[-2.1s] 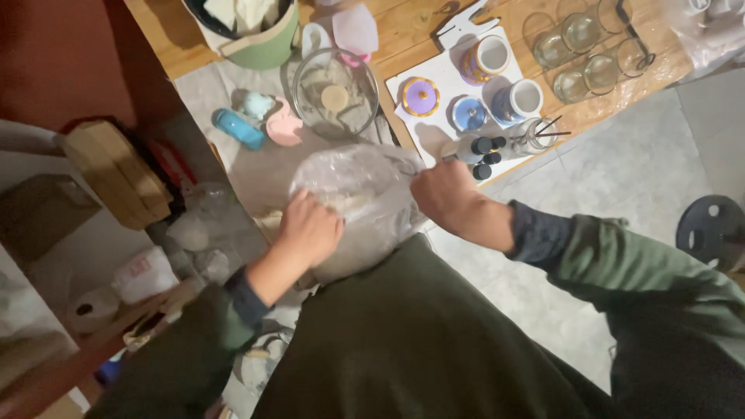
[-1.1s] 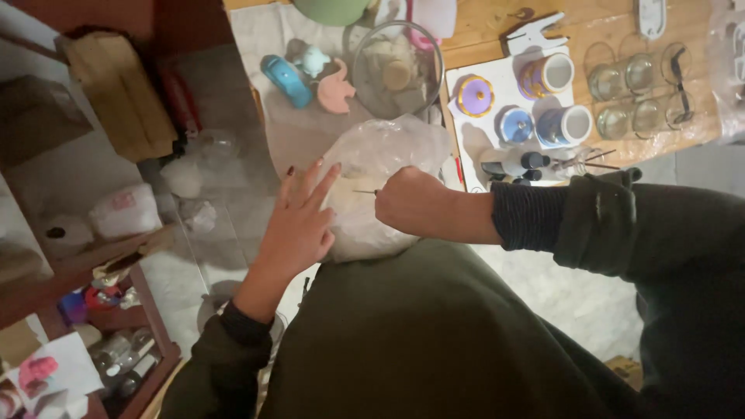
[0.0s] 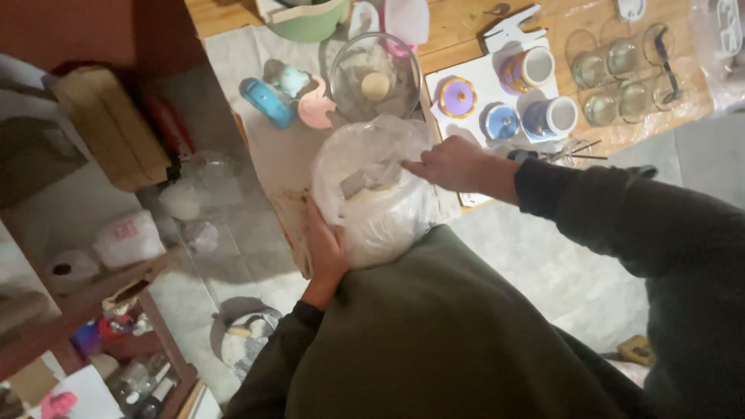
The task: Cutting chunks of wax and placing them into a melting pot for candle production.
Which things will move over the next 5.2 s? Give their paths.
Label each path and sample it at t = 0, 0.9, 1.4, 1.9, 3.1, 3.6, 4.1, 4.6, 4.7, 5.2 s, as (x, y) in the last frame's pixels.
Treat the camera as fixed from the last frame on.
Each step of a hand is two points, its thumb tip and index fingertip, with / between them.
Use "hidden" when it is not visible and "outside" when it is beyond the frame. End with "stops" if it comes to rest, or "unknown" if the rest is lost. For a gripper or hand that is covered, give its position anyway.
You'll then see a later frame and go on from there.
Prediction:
kitchen knife: (400, 164) (421, 182) (426, 179) (425, 177) (427, 181) (420, 187) (426, 180) (416, 194) (422, 189) (433, 191)
white wax chunk: hidden hidden (370, 165) (397, 172) outside stops
left hand: (338, 225)/(311, 198) (351, 167)/(351, 165) (367, 175)/(361, 156) (394, 184)/(393, 158) (389, 174)/(389, 158) (366, 160)/(364, 159) (370, 173)/(363, 140) (372, 170)/(363, 136) (372, 170)/(362, 135) (370, 172)/(376, 157)
right hand: (432, 178)/(407, 166) (434, 194)/(428, 190) (439, 192)/(431, 180) (439, 189)/(432, 180) (440, 198)/(440, 193) (436, 202)/(437, 199) (446, 208)/(430, 186) (440, 219)/(427, 197) (440, 218)/(428, 197) (456, 208)/(442, 194)

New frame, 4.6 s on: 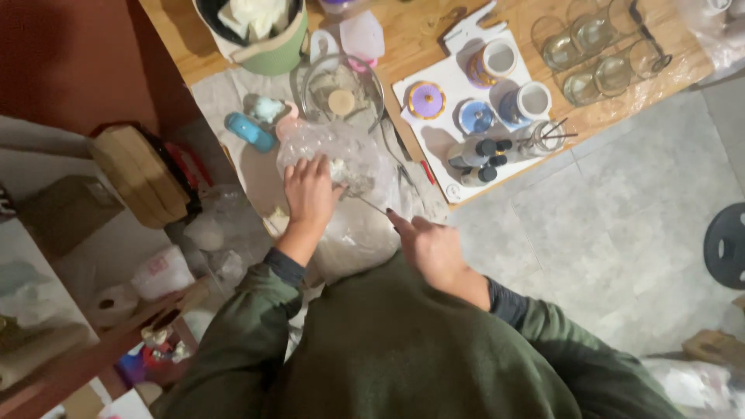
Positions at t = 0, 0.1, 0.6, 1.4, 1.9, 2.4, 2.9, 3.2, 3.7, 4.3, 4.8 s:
kitchen knife: (378, 208) (384, 203) (394, 203) (372, 209) (386, 200) (373, 213) (394, 194) (432, 197) (403, 167) (396, 148) (396, 148)
left hand: (343, 190)/(327, 160) (343, 190)/(326, 160) (336, 193)/(340, 178) (308, 172)/(346, 187) (339, 187)/(336, 174) (346, 193)/(324, 179) (335, 185)/(335, 174) (320, 186)/(308, 173) (294, 184)/(275, 156) (278, 185)/(280, 176) (346, 227)/(346, 207)
right hand: (409, 229)/(393, 209) (410, 228)/(395, 209) (422, 217)/(407, 204) (404, 235)/(384, 209) (414, 227)/(398, 206) (416, 235)/(393, 212) (430, 217)/(406, 201) (451, 227)/(449, 217) (417, 193)/(418, 183) (354, 210)/(340, 185) (364, 175)/(351, 161)

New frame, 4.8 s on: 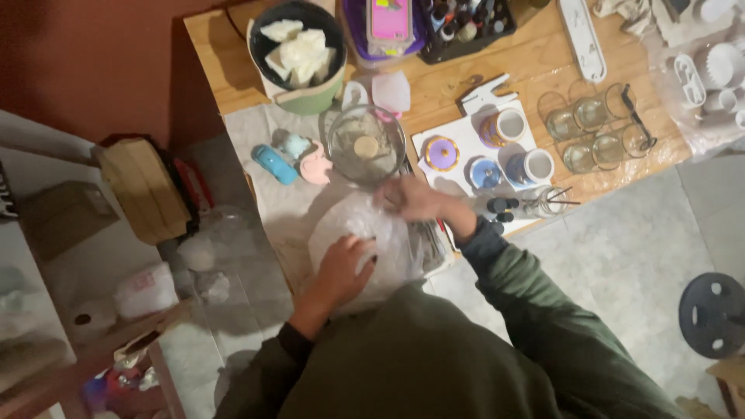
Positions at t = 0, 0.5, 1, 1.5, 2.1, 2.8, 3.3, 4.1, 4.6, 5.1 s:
black power cord: (232, 21) (232, 21) (232, 21) (232, 21) (232, 21) (232, 21) (232, 21) (232, 21) (195, 66) (151, 77)
left hand: (371, 260)/(373, 241) (369, 258)/(371, 245) (358, 247)/(362, 230) (349, 237)/(349, 219) (344, 252)/(338, 231) (263, 252)/(256, 225) (116, 188)/(119, 170) (177, 132)/(179, 123) (237, 126)/(245, 130) (199, 103)/(215, 98)
right hand: (389, 211)/(378, 197) (357, 106)/(355, 95) (365, 120)/(361, 93) (411, 269)/(400, 250) (403, 256)/(392, 242) (309, 246)/(300, 234) (153, 214)/(147, 205) (268, 61)/(274, 57) (214, 117)/(217, 121) (233, 106)/(218, 110)

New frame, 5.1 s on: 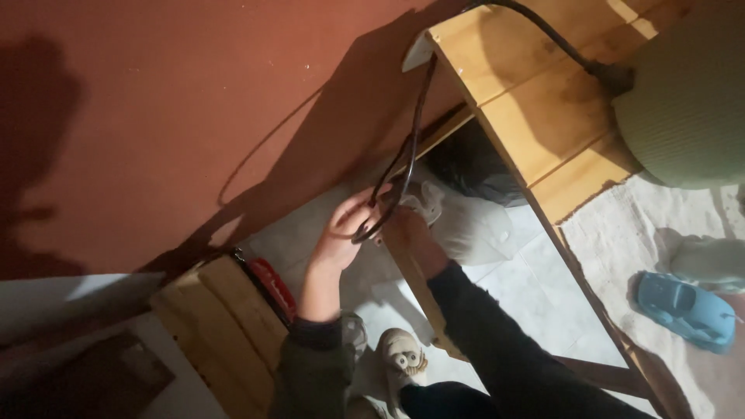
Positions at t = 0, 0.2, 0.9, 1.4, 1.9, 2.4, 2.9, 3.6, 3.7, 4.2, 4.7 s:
black power cord: (390, 209) (380, 239) (329, 297) (396, 299) (393, 157) (370, 179) (352, 168) (353, 163) (354, 163) (542, 97) hidden
left hand: (368, 209)/(382, 195) (362, 230)/(378, 213) (341, 201)/(358, 195) (376, 222)/(377, 204) (364, 192)/(351, 170) (365, 182)/(370, 192) (352, 171)/(364, 176) (352, 165)/(364, 169) (353, 166)/(365, 167) (347, 163)/(356, 163) (360, 222)/(358, 227)
right hand: (396, 196)/(372, 208) (422, 153)/(409, 160) (409, 227)/(395, 211) (370, 180)/(364, 177) (383, 180)/(386, 165) (422, 139)/(424, 142) (424, 97)/(438, 93) (414, 87)/(422, 77) (414, 91)/(421, 84) (380, 209)/(385, 196) (544, 224)/(513, 231)

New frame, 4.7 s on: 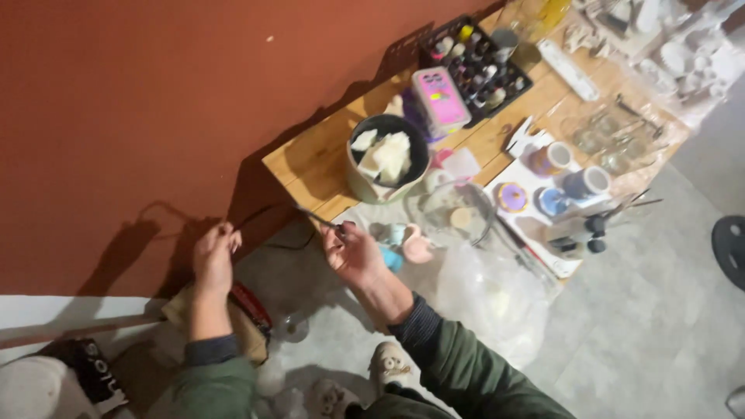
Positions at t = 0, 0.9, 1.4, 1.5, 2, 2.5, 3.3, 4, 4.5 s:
green electric melting pot: (387, 161) (416, 167) (426, 176) (426, 173) (419, 183) (414, 183) (413, 181) (423, 184) (406, 184)
black power cord: (262, 216) (309, 186) (312, 177) (314, 171) (279, 185) (287, 184) (285, 180) (285, 203) (281, 207)
left hand: (229, 230)/(230, 233) (305, 188)/(308, 180) (313, 180)/(316, 167) (311, 180)/(314, 165) (341, 192)/(336, 186) (347, 199)/(345, 192) (295, 191)/(296, 174) (352, 206)/(350, 193) (341, 213)/(340, 201)
right hand: (342, 228)/(322, 233) (443, 198)/(436, 200) (492, 208)/(478, 210) (492, 208)/(478, 208) (482, 217)/(474, 212) (467, 218)/(457, 212) (465, 212)/(455, 204) (492, 209)/(479, 211) (462, 216)/(451, 209)

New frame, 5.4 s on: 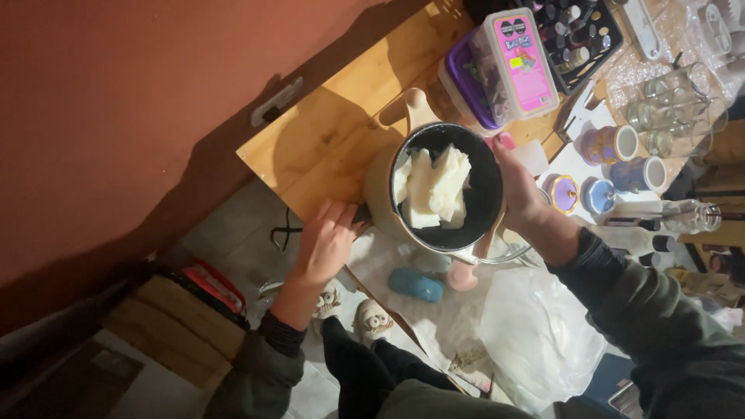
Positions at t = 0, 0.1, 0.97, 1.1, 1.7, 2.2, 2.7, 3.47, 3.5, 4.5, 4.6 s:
green electric melting pot: (436, 189) (438, 189) (440, 185) (442, 186) (438, 189) (439, 191) (426, 165) (375, 173) (375, 171) (434, 174) (434, 174)
black power cord: (286, 229) (288, 229) (288, 229) (288, 224) (295, 240) (293, 234) (262, 166) (330, 155) stops
left hand: (360, 226)/(353, 212) (358, 226)/(353, 209) (364, 224)/(357, 206) (363, 224)/(360, 206) (359, 228)/(363, 210) (356, 231)/(355, 225) (331, 172)/(337, 156) (338, 292)/(332, 270) (339, 292)/(333, 270) (386, 302)/(388, 288) (419, 296)/(428, 283)
right hand: (498, 138)/(461, 150) (493, 140)/(462, 147) (499, 148)/(472, 154) (496, 148)/(471, 156) (487, 148)/(466, 154) (487, 152)/(465, 153) (482, 146)/(452, 143) (417, 203)/(422, 188) (417, 203)/(421, 189) (602, 209)/(576, 189) (737, 267)/(700, 257)

